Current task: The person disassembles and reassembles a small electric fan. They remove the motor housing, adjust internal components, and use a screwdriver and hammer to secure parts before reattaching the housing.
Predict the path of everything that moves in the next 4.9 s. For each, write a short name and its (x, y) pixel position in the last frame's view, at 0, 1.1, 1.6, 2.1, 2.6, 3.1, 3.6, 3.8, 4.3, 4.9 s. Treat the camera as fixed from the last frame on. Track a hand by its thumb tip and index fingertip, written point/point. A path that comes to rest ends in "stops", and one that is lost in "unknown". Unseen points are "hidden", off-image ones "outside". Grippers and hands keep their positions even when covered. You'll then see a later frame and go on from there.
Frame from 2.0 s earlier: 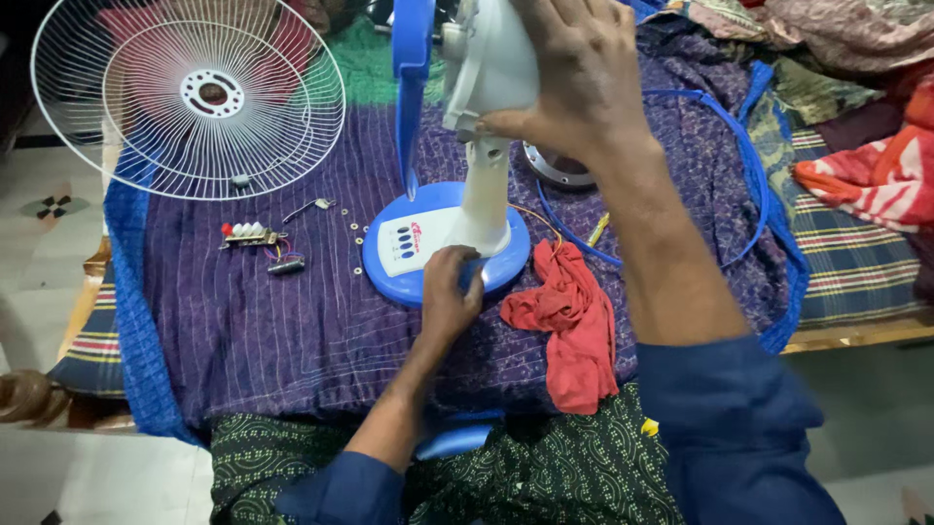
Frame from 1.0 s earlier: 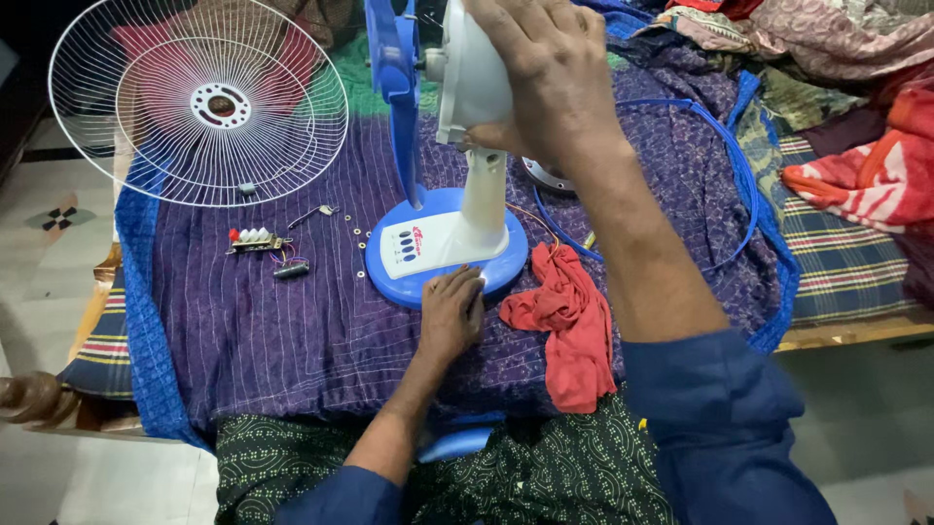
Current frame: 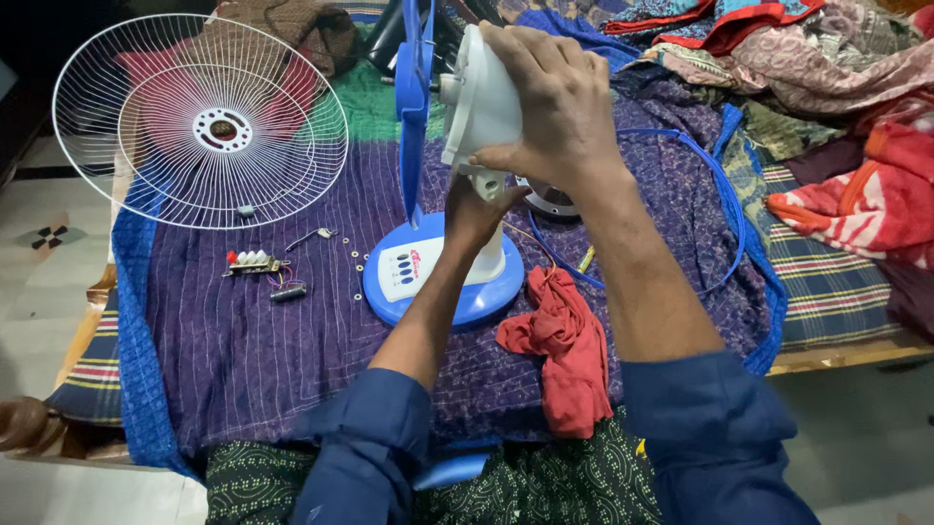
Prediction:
left hand: (530, 192)/(494, 160) (513, 202)/(471, 159) (441, 164)/(455, 155) (447, 158)/(460, 149) (448, 153)/(459, 141) (465, 188)/(464, 159) (512, 178)/(494, 143) (513, 180)/(491, 152) (328, 341)/(315, 291) (208, 370)/(156, 314)
right hand: (486, 161)/(491, 27) (479, 161)/(472, 26) (477, 161)/(469, 29) (481, 159)/(477, 27) (483, 161)/(485, 25) (482, 154)/(481, 26) (481, 155)/(479, 24) (477, 156)/(471, 27) (482, 153)/(476, 23) (486, 159)/(484, 26)

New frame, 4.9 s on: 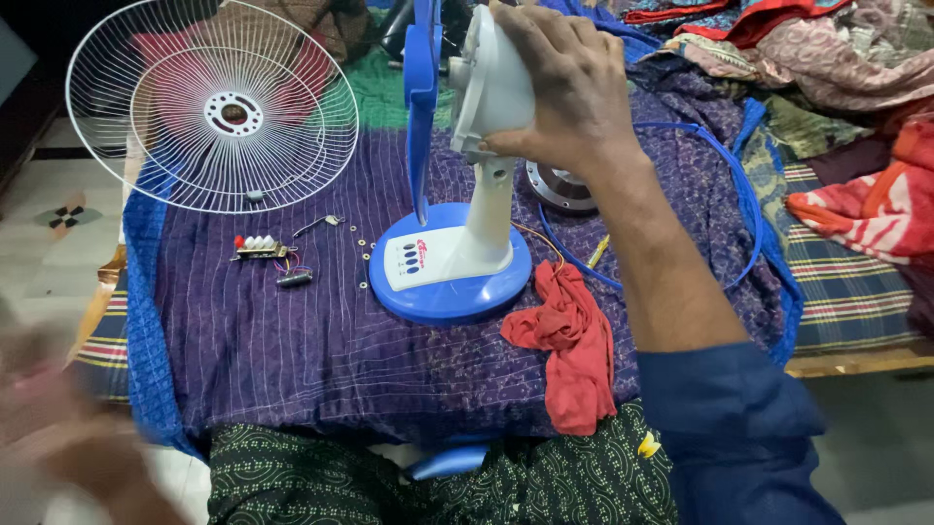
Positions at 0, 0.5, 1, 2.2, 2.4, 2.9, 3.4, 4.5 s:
small yellow screwdriver: (598, 252) (598, 252) (598, 252) (582, 209) (542, 215) (530, 217) (524, 207) (522, 206)
left hand: (217, 351)/(166, 295) (536, 177)/(480, 137) (517, 159)/(514, 139) (513, 153)/(509, 148) (512, 153)/(512, 147) (509, 156)/(511, 150) (516, 154)/(515, 149) (519, 156)/(516, 145)
right hand: (498, 145)/(500, 6) (494, 148)/(499, 1) (499, 138)/(489, 12) (583, 223)/(588, 220) (539, 230)/(546, 212) (525, 225)/(532, 209) (519, 219)/(524, 198) (508, 199)/(524, 181)

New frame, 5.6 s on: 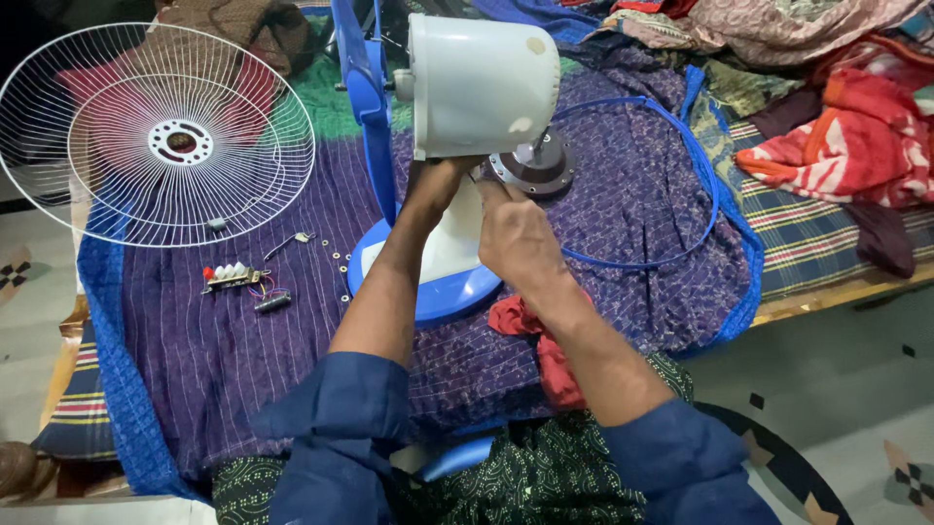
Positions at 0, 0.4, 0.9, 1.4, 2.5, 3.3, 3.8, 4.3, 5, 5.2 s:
blue and white table fan: (455, 169) (455, 169) (459, 182) (446, 168) (455, 120) (460, 112) (464, 112) (460, 121) (459, 128) (459, 130)
small yellow screwdriver: (489, 187) (485, 187) (492, 206) (480, 194) hidden (475, 118) (487, 125) (489, 135) (475, 137) (475, 138)
left hand: (484, 152)/(481, 139) (485, 151)/(479, 139) (482, 158)/(475, 150) (477, 149)/(475, 139) (479, 105)/(474, 98) (488, 92)/(485, 84) (491, 90)/(484, 87) (489, 103)/(481, 97) (488, 112)/(482, 106) (489, 113)/(482, 106)
right hand: (488, 203)/(478, 179) (494, 211)/(490, 201) (489, 198)/(490, 196) (483, 199)/(481, 184) (488, 148)/(493, 143) (494, 124)/(500, 121) (490, 128)/(498, 131) (490, 136)/(496, 131) (493, 158)/(497, 151) (490, 150)/(497, 144)

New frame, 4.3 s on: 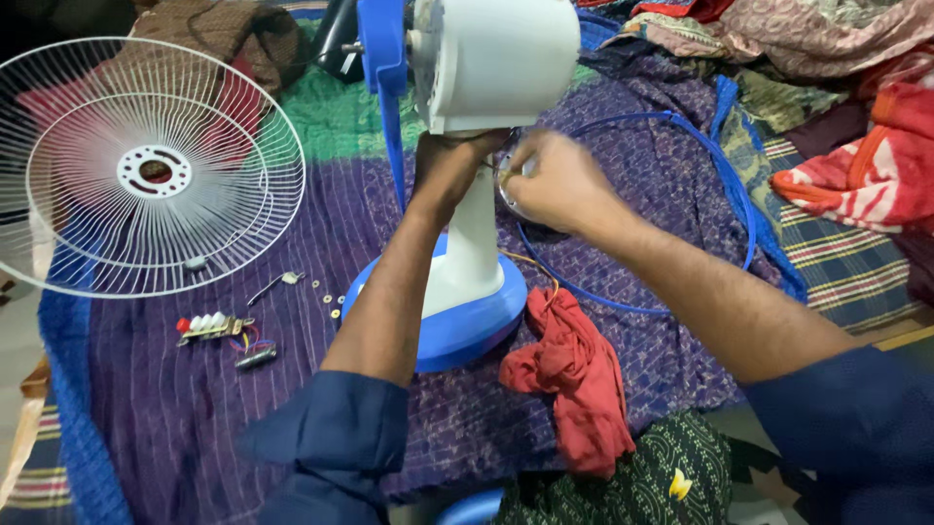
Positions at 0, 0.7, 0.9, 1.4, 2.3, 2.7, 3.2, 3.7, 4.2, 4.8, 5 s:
blue and white table fan: (468, 155) (467, 162) (468, 165) (467, 172) (467, 174) (461, 181) (459, 179) (463, 182) (464, 170) (468, 177) (471, 178)
small yellow screwdriver: (504, 171) (489, 177) (488, 178) (496, 191) (523, 228) (559, 275) (583, 280) stops
red T-handle wrench: hidden hidden hidden hidden (179, 399) (179, 399) (168, 403) (174, 401) (404, 442) (587, 249) (572, 247)
left hand: (504, 135)/(493, 125) (502, 145)/(494, 135) (503, 147)/(495, 136) (503, 150)/(491, 133) (508, 156)/(493, 139) (503, 159)/(490, 145) (506, 157)/(491, 146) (503, 162)/(495, 144) (501, 153)/(492, 142) (496, 159)/(491, 149) (498, 158)/(491, 153)
right hand: (507, 176)/(513, 168) (512, 207)/(517, 198) (508, 197)/(517, 188) (514, 204)/(495, 210) (527, 242)/(536, 228) (569, 279)/(571, 265) (285, 475)/(274, 462) (253, 435)/(258, 426) (451, 464)/(452, 458) (561, 315)/(560, 311) (549, 294)/(545, 290)

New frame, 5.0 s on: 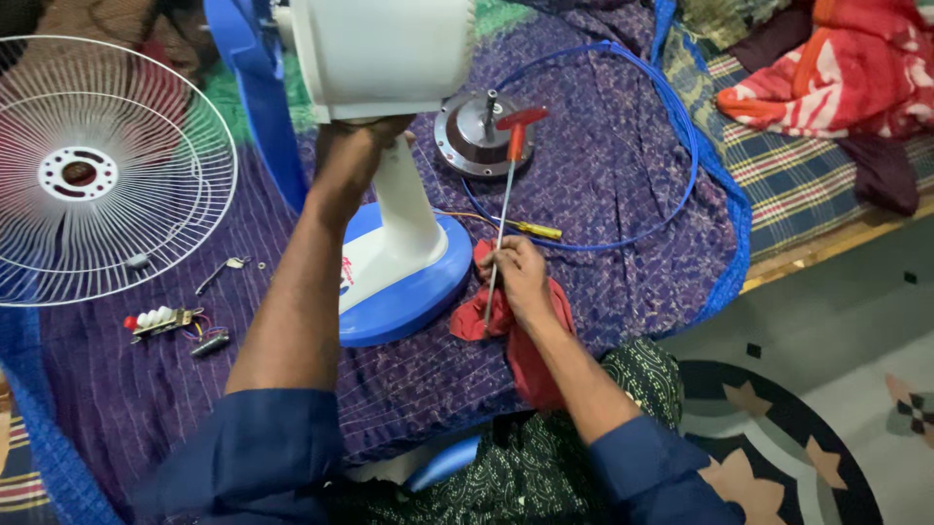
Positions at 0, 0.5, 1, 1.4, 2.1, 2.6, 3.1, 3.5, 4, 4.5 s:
red T-handle wrench: (506, 198) (549, 232) (549, 231) (534, 232) (514, 238) (485, 275) (482, 270) (473, 274) (469, 278) (466, 278)
right hand: (499, 251)/(495, 247) (517, 248)/(518, 243) (531, 247)/(526, 251) (597, 220)/(577, 197) (582, 274)/(577, 261) (536, 331)/(528, 320) (527, 342)/(517, 334) (518, 344)/(509, 341) stops

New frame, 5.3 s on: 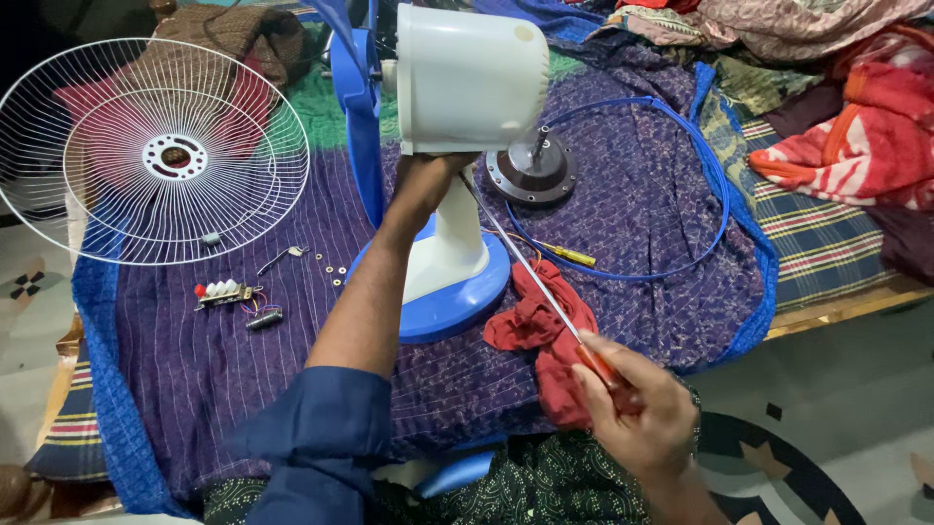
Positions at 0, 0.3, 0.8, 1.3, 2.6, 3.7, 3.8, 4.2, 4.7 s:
blue and white table fan: (450, 166) (449, 171) (452, 162) (448, 168) (441, 161) (444, 161) (446, 162) (433, 222) (457, 322)
red T-handle wrench: (546, 289) (537, 282) (564, 264) (566, 299) (599, 236) (574, 256) (578, 253) (629, 240) (484, 217)
left hand: (476, 149)/(469, 144) (475, 151)/(467, 142) (473, 143)/(466, 123) (470, 147)/(460, 128) (470, 140)/(458, 128) (468, 138)/(462, 123) (468, 141)/(461, 124) (452, 184)/(449, 191) (460, 282)/(467, 294)
right hand: (576, 374)/(605, 347) (576, 386)/(562, 353) (612, 310)/(597, 307) (687, 353)/(680, 319) (674, 256)/(734, 164) (625, 262)/(596, 283) (628, 252)/(604, 282) (712, 221)/(711, 250) (498, 173)/(465, 175)

